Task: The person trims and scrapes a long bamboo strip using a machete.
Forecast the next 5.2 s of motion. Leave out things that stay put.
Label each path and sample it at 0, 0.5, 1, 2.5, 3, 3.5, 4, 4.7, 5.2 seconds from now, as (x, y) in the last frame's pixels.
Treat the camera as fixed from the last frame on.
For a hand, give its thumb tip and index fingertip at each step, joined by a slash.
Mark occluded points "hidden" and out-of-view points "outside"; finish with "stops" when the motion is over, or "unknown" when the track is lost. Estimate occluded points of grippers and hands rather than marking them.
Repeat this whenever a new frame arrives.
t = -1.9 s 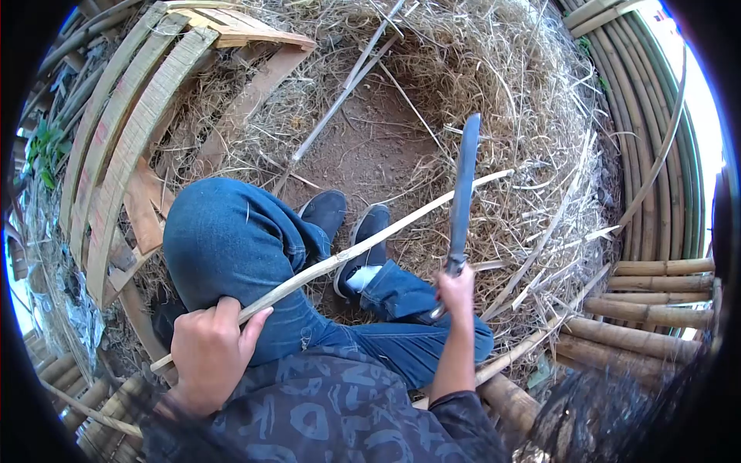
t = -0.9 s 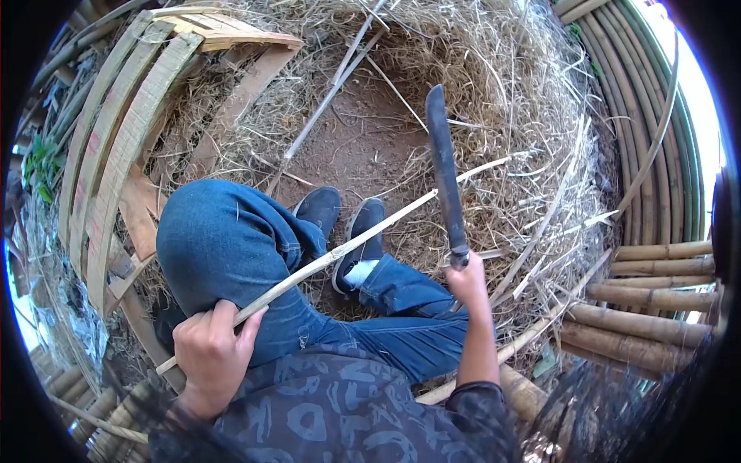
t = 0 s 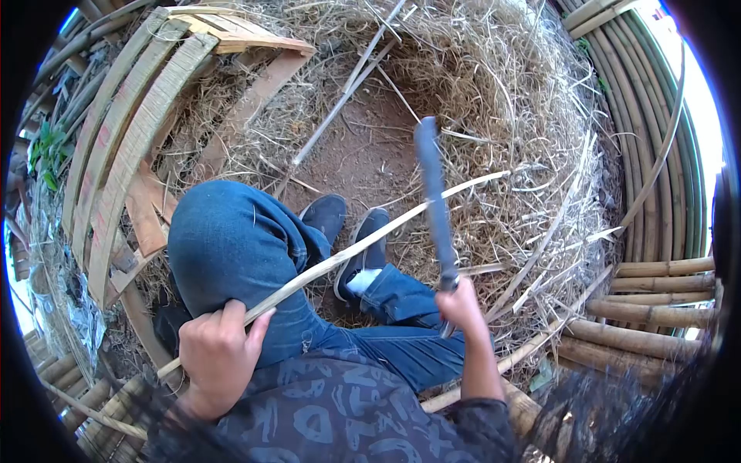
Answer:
machete: (440, 226) (466, 219) (442, 231) (443, 240) (410, 249) (390, 259) (426, 263) (431, 264) (418, 274)
long pale bamboo strip: (348, 252) (344, 260) (346, 257) (345, 259) (345, 261) (333, 268) (375, 261) (362, 254) (357, 256)
left hand: (262, 319)/(240, 325) (266, 319)/(237, 327) (264, 317)/(236, 322) (266, 317)/(238, 324) (266, 317)/(238, 325) (260, 319)/(232, 329) (305, 306)/(283, 308) (297, 295)/(277, 298) (295, 294)/(268, 301)
right hand: (440, 293)/(443, 292) (450, 284)/(454, 284) (431, 304)/(435, 299) (425, 314)/(434, 311) (415, 332)/(423, 326) (396, 342)/(402, 338) (416, 346)/(427, 337) (414, 346)/(424, 339) (405, 360)/(413, 352)

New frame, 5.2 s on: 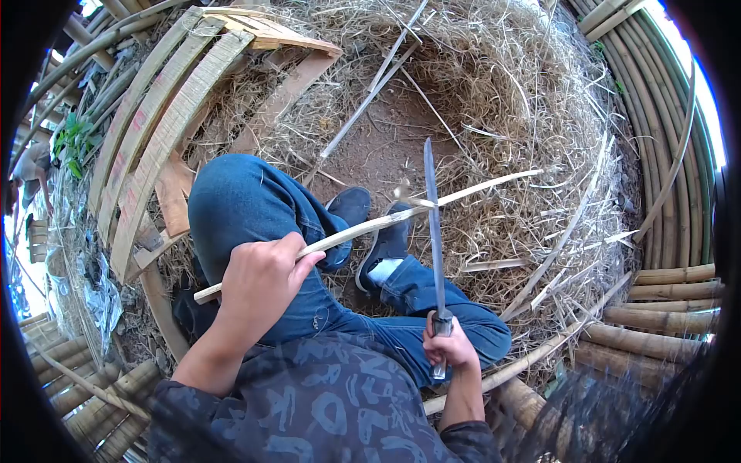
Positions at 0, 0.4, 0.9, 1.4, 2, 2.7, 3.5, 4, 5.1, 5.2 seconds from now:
machete: (438, 257) (476, 253) (451, 247) (423, 249) (414, 256) (440, 250) (434, 264) (398, 268) (393, 276) (395, 276)
long pale bamboo strip: (380, 222) (376, 226) (365, 223) (366, 220) (361, 220) (367, 225) (401, 250) (385, 252) (374, 253) (371, 255)
left hand: (319, 256)/(293, 262) (318, 260)/(299, 260) (309, 257)/(296, 255) (310, 253)/(293, 256) (305, 254)/(289, 256) (295, 262)/(283, 252) (311, 310)/(297, 321) (316, 297)/(304, 303) stops
right hand: (422, 343)/(430, 335) (442, 313)/(452, 309) (427, 318)/(434, 314) (411, 335)/(421, 329) (409, 336)/(416, 331) (416, 329)/(427, 325) (433, 326)/(435, 319) (414, 332)/(417, 325) (412, 340)/(413, 333) (408, 349)/(411, 342)

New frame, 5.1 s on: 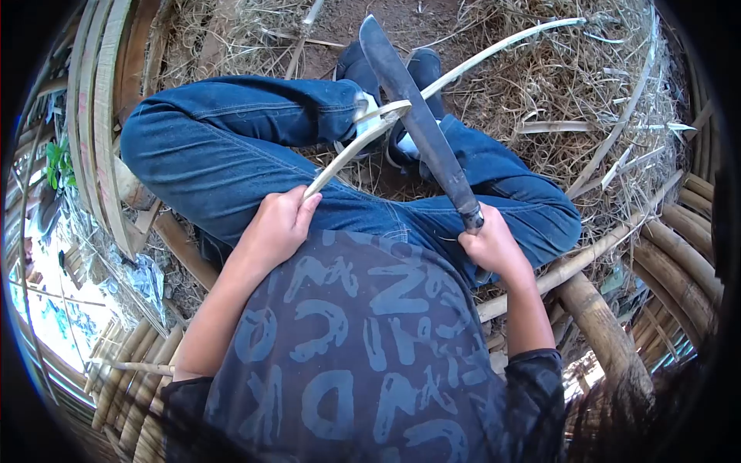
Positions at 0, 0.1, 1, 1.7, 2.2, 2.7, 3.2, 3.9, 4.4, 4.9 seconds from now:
machete: (431, 145) (433, 145) (451, 144) (449, 149) (420, 159) (426, 155) (433, 142) (421, 152) (432, 146) (430, 145)
long pale bamboo strip: (396, 115) (391, 119) (377, 128) (376, 129) (375, 128) (378, 128) (380, 126) (377, 128) (395, 134) (399, 133)
left hand: (318, 195)/(305, 207) (317, 196)/(306, 207) (319, 195)/(308, 206) (317, 194)/(307, 204) (317, 195)/(306, 205) (316, 194)/(309, 201) (315, 199)/(309, 205) (317, 194)/(312, 199) (323, 219)/(300, 189) (362, 121)/(351, 116)
right hand: (468, 234)/(468, 223) (464, 247)/(467, 237) (462, 253)/(469, 240) (460, 259)/(468, 245) (447, 260)/(453, 255) (456, 245)/(459, 239) (463, 232)/(461, 222) (445, 257)/(455, 246) (452, 237)/(458, 230) (434, 216)/(444, 230)

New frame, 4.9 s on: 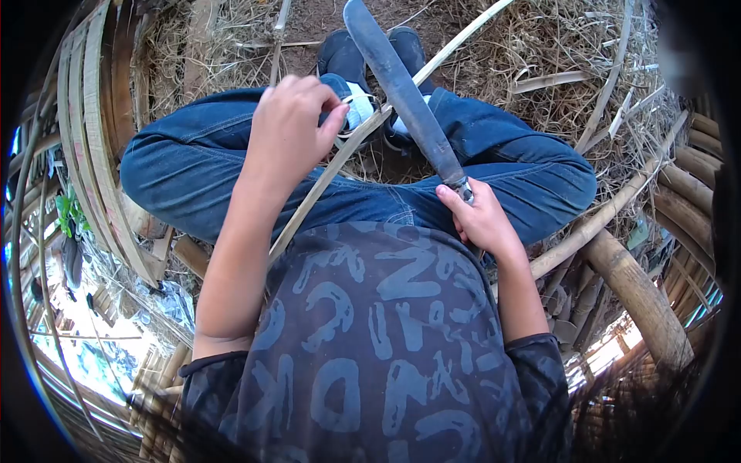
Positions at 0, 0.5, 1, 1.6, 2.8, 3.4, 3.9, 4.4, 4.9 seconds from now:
machete: (419, 120) (416, 122) (450, 94) (365, 93) (447, 47) (448, 30) (378, 75) (323, 86) (330, 87)
long pale bamboo strip: (383, 112) (383, 112) (379, 119) (381, 109) (387, 106) (384, 84) (377, 89) (378, 93) (388, 109)
left hand: (341, 110)/(330, 107) (399, 55)/(390, 53) (313, 209)/(293, 202) (318, 201)/(306, 210) (320, 213)/(304, 220) (301, 203)/(289, 211) (310, 192)/(299, 197) (314, 196)/(303, 200) (323, 204)/(318, 232)
right hand: (436, 192)/(451, 206) (433, 188)/(447, 206) (448, 181)/(452, 178) (429, 159)/(459, 139) (491, 104)/(522, 126) (493, 81)/(530, 102) (447, 118)/(486, 118) (397, 135)/(446, 140) (402, 158)/(436, 157)

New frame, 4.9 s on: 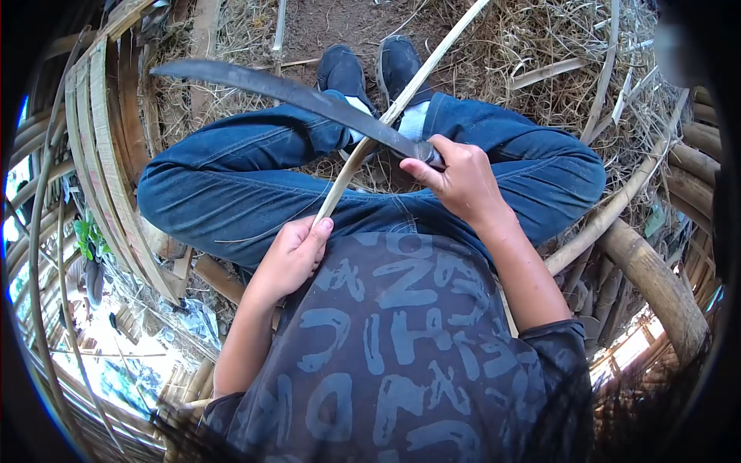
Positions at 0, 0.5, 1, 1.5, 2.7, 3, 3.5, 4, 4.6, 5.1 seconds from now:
machete: (324, 106) (338, 104) (428, 38) (371, 58) (332, 106) (367, 95) (319, 103) (324, 92) (363, 55) (465, 15)
long pale bamboo strip: (386, 120) (381, 119) (375, 116) (381, 113) (372, 116) (362, 115) (370, 120) (370, 122) (373, 120) (375, 120)
left hand: (328, 218)/(325, 246) (327, 221)/(319, 238) (311, 229)/(309, 243) (306, 248)/(303, 271) (305, 241)/(301, 262) (302, 243)/(300, 261) (304, 242)/(302, 257) (308, 239)/(302, 255) stops
right hand: (399, 168)/(435, 164) (409, 133)/(449, 125) (475, 90)/(503, 98) (428, 95)/(465, 98) (393, 127)/(433, 120) (431, 113)/(469, 104) (387, 131)/(426, 119) (386, 125)/(423, 117) (420, 104)/(447, 113) (485, 62)/(502, 84)

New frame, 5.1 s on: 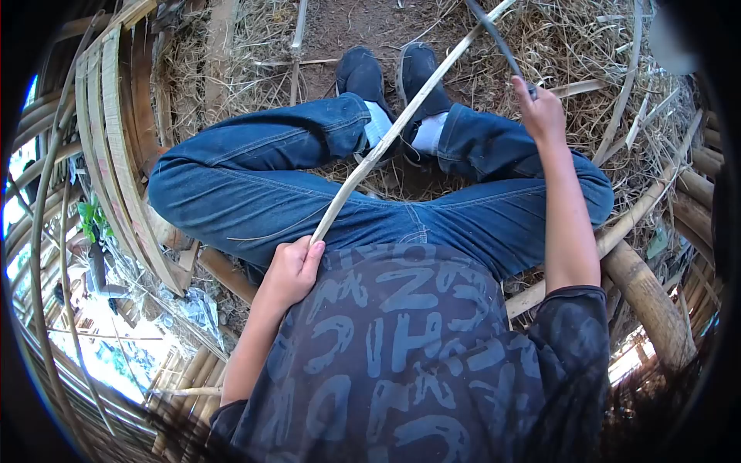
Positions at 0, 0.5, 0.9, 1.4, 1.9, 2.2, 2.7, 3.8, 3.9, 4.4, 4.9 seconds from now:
machete: (491, 29) (355, 93) (469, 40) (364, 100) (334, 100) (399, 67) (413, 56) (425, 36) (421, 31) (464, 4) (367, 71)
long pale bamboo strip: (395, 130) (387, 130) (391, 132) (387, 127) (384, 137) (390, 135) (391, 138) (399, 128) (401, 122) (418, 102) (411, 105)
right hand: (507, 79)/(521, 101) (416, 128)/(451, 123) (485, 82)/(500, 112) (425, 127)/(460, 123) (393, 142)/(432, 139) (449, 112)/(479, 117) (461, 102)/(489, 114) (472, 89)/(503, 101) (471, 85)/(502, 99) (500, 61)/(524, 86) (422, 123)/(453, 125)

